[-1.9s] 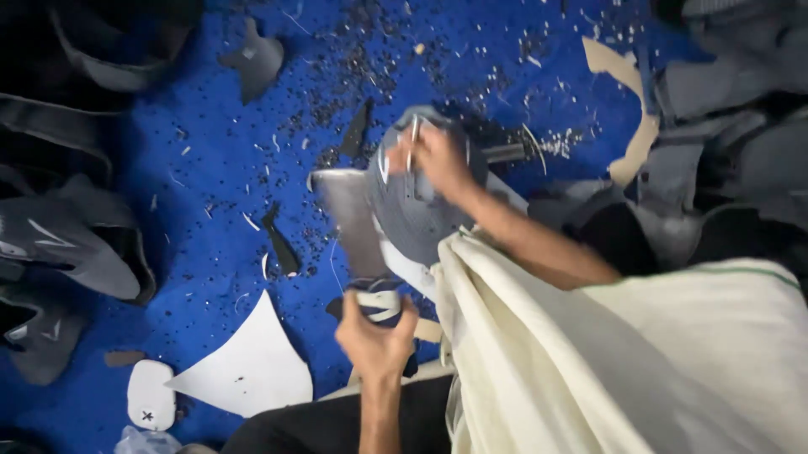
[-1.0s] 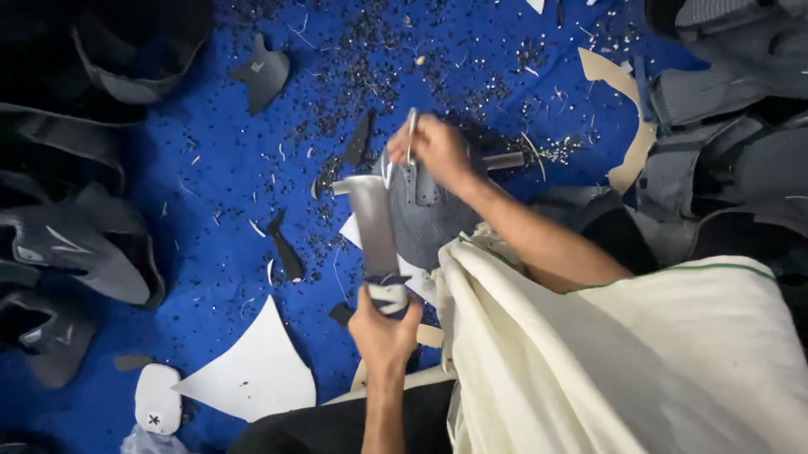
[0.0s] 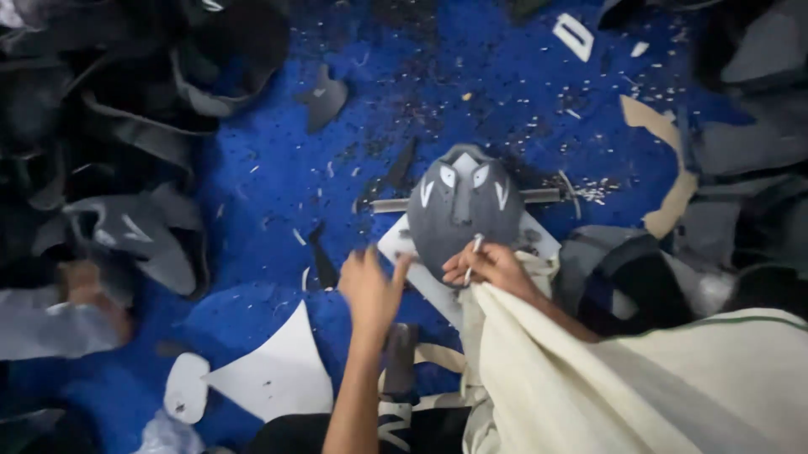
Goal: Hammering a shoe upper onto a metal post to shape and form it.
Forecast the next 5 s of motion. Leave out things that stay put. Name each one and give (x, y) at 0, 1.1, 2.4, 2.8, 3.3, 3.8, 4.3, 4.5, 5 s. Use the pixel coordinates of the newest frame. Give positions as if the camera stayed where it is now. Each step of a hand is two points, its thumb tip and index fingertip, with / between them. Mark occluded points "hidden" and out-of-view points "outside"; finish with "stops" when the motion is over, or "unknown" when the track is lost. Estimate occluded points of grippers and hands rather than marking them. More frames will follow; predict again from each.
flat metal striking bar with taped handle: (398, 378) (398, 378) (398, 378) (401, 373) (405, 367) (387, 383) (326, 324) (384, 394) (353, 386)
thin metal hole punch: (473, 259) (498, 251) hidden (499, 255) (476, 205) (471, 217) (477, 185) (474, 204) (481, 176)
gray shoe upper: (463, 211) (494, 165) hidden hidden hidden hidden hidden hidden hidden
left hand: (407, 259)/(375, 249) (418, 292)/(408, 263) (436, 268)/(465, 242) (458, 294)/(472, 258) (423, 417)/(386, 370) (464, 335)/(426, 300) (444, 367)/(402, 344) (447, 359)/(407, 336) (405, 363)/(374, 348)
right hand: (469, 255)/(463, 266) (498, 256)/(499, 233) (509, 257)/(486, 235) (500, 253)/(485, 245) (470, 208)/(465, 205) (474, 217)/(458, 208) (471, 189)/(465, 195) (478, 201)/(464, 204) (472, 179)/(463, 182)

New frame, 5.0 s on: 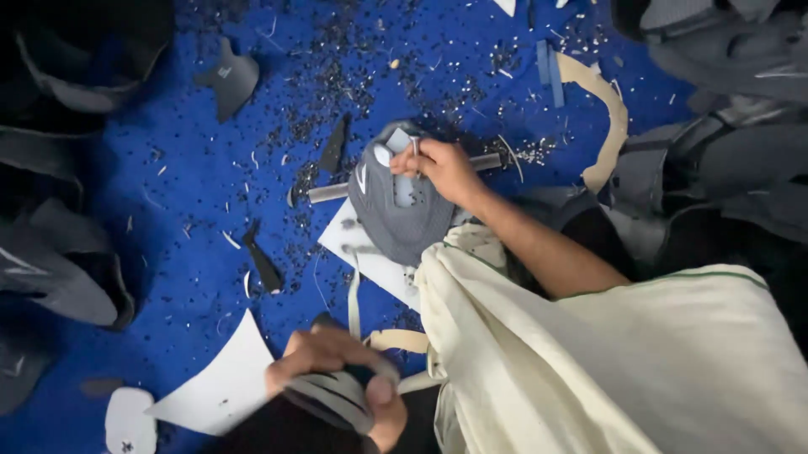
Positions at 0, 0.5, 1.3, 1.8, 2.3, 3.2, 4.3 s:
flat metal striking bar with taped handle: (297, 422) (233, 390) (311, 415) (317, 283) (354, 292) (250, 288) (285, 280)
thin metal hole punch: (415, 155) (418, 141) (413, 141) (381, 166) (379, 213) (383, 150) (390, 127)
left hand: (354, 380)/(318, 370) (397, 343)/(358, 330) (394, 319)/(343, 310) (377, 330)/(355, 331) (397, 309)/(372, 308) (360, 337)/(322, 335) (368, 326)/(338, 327)
right hand: (407, 159)/(398, 164) (411, 144)/(407, 149) (416, 142)/(402, 139) (377, 168)/(374, 177) (387, 208)/(368, 207) (375, 149)/(369, 157) (383, 122)/(382, 130)

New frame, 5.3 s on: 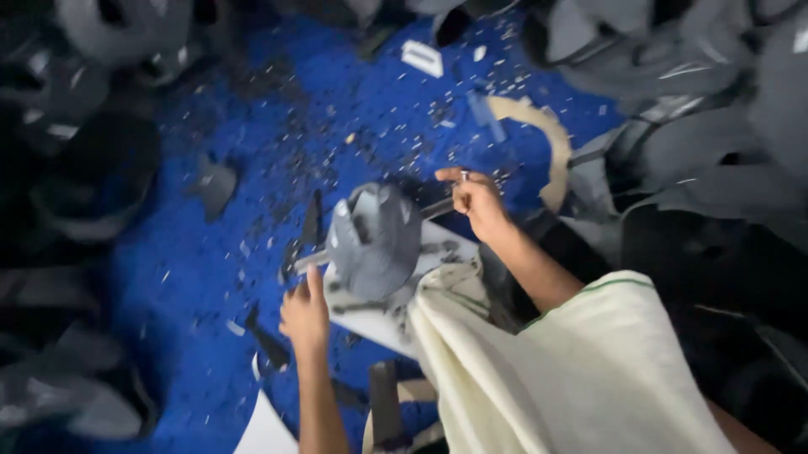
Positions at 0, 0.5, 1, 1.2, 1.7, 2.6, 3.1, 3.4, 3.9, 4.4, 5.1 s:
flat metal striking bar with taped handle: (385, 406) (385, 406) (385, 406) (385, 406) (385, 406) (367, 393) (388, 316) (335, 356) (385, 300) outside outside
thin metal hole punch: (463, 178) outside (426, 214) hidden hidden (385, 227) (391, 231) (382, 214) (387, 225) (381, 209) (376, 218)
gray shoe upper: hidden (540, 237) (364, 264) (332, 165) (385, 243) (383, 247) (381, 237) (381, 244) (379, 233) (383, 243) (378, 250)
left hand: (315, 274)/(316, 288) (257, 302)/(281, 298) (327, 290)/(319, 277) (295, 195)/(290, 164) (379, 310)/(394, 277) (408, 453)/(352, 411) (418, 356)/(392, 359) (394, 391)/(367, 394) (412, 350)/(386, 345) (385, 403)/(358, 385) (382, 353)/(360, 357)
right hand: (462, 195)/(444, 177) (518, 91)/(524, 87) (396, 244)/(415, 203) (377, 160)/(343, 125) (442, 279)/(407, 261) (385, 234)/(382, 238) (390, 233)/(391, 250) (377, 221)/(376, 226) (389, 230)/(382, 232) (382, 219)/(377, 224) (373, 222)/(363, 222)

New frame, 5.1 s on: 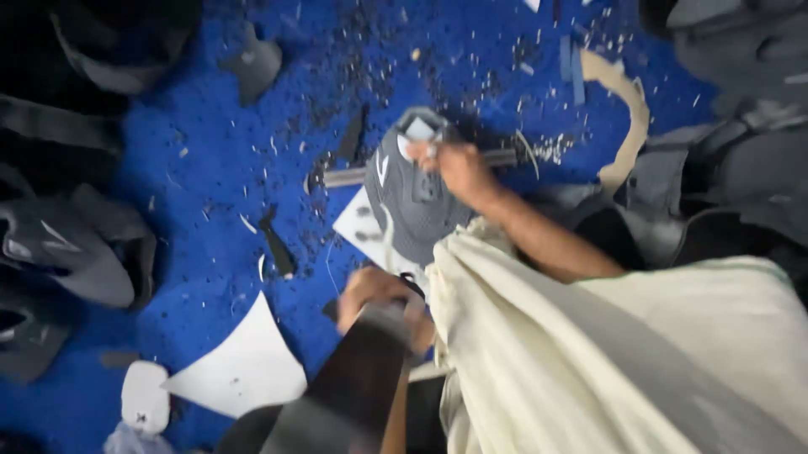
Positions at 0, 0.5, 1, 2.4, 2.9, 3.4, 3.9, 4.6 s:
flat metal striking bar with taped handle: (347, 391) (226, 388) (355, 263) (337, 398) (336, 398) (289, 397) (381, 338) (381, 338)
thin metal hole punch: (431, 154) (436, 126) (436, 125) (407, 150) (414, 143) (414, 115) (510, 132) (550, 148)
gray shoe upper: (418, 189) (418, 188) (422, 187) (422, 189) (424, 192) (421, 183) (425, 179) (539, 101)
left hand: (417, 292)/(394, 291) (401, 326)/(350, 305) (403, 309)/(381, 307) (409, 308)/(383, 300) (409, 297)/(373, 291) (409, 262)/(374, 258) (357, 326)/(328, 313) (330, 193)/(327, 177)
right hand: (427, 157)/(416, 155) (428, 126)/(425, 130) (425, 124)/(416, 129) (403, 156)/(396, 158) (406, 147)/(400, 149) (405, 119)/(403, 122) (514, 120)/(508, 114) (546, 148)/(543, 136)

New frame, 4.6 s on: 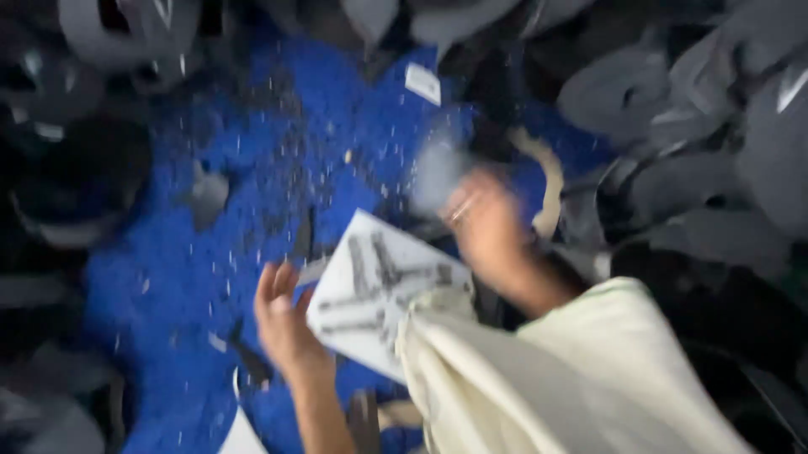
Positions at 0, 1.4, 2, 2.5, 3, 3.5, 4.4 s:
thin metal hole punch: (462, 208) hidden hidden (687, 285) (636, 308) hidden hidden
gray shoe upper: hidden (364, 245) (367, 263) (366, 264) (369, 271) (363, 265) (364, 264)
cream cloth with green edge: (555, 378) (555, 378) outside outside outside outside (594, 439)
left hand: (263, 299)/(263, 280) (388, 339)/(385, 305) (387, 348)/(387, 312) (388, 348)/(389, 315) (388, 351)/(390, 320) (408, 348)/(386, 313) (422, 373)/(402, 337)
right hand: (459, 209)/(453, 199) (412, 293)/(400, 257) outside (652, 290)/(634, 298) (601, 317)/(587, 293) (537, 375)/(526, 347) (455, 323)/(463, 315)

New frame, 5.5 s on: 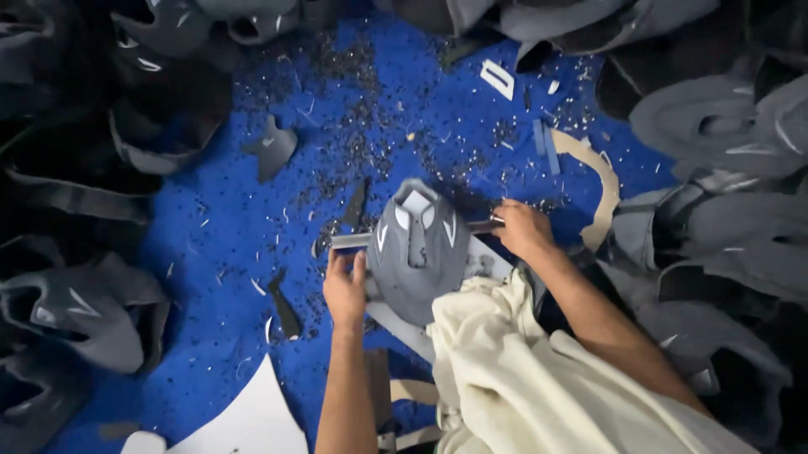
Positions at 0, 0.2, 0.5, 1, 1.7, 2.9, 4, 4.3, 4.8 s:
flat metal striking bar with taped handle: (377, 397) (377, 397) (381, 392) (376, 401) (409, 320) (371, 361) (356, 361) (347, 305) outside
thin metal hole punch: hidden (502, 182) (430, 213) (417, 235) (432, 232) (422, 228) (418, 208) (429, 182) (395, 247)
left hand: (360, 249)/(352, 250) (349, 269)/(339, 262) (389, 421)/(362, 392) outside/(371, 412) (433, 374)/(408, 363) (422, 350)/(403, 338) (417, 321)/(392, 323) (404, 353)/(378, 352) (391, 390)/(376, 390)
right hand: (493, 219)/(496, 211) (489, 189)/(481, 194) (423, 220)/(423, 222) (421, 241)/(417, 243) (434, 225)/(426, 230) (423, 230)/(409, 222) (424, 207)/(410, 206) (419, 184)/(418, 187) (400, 247)/(391, 249)

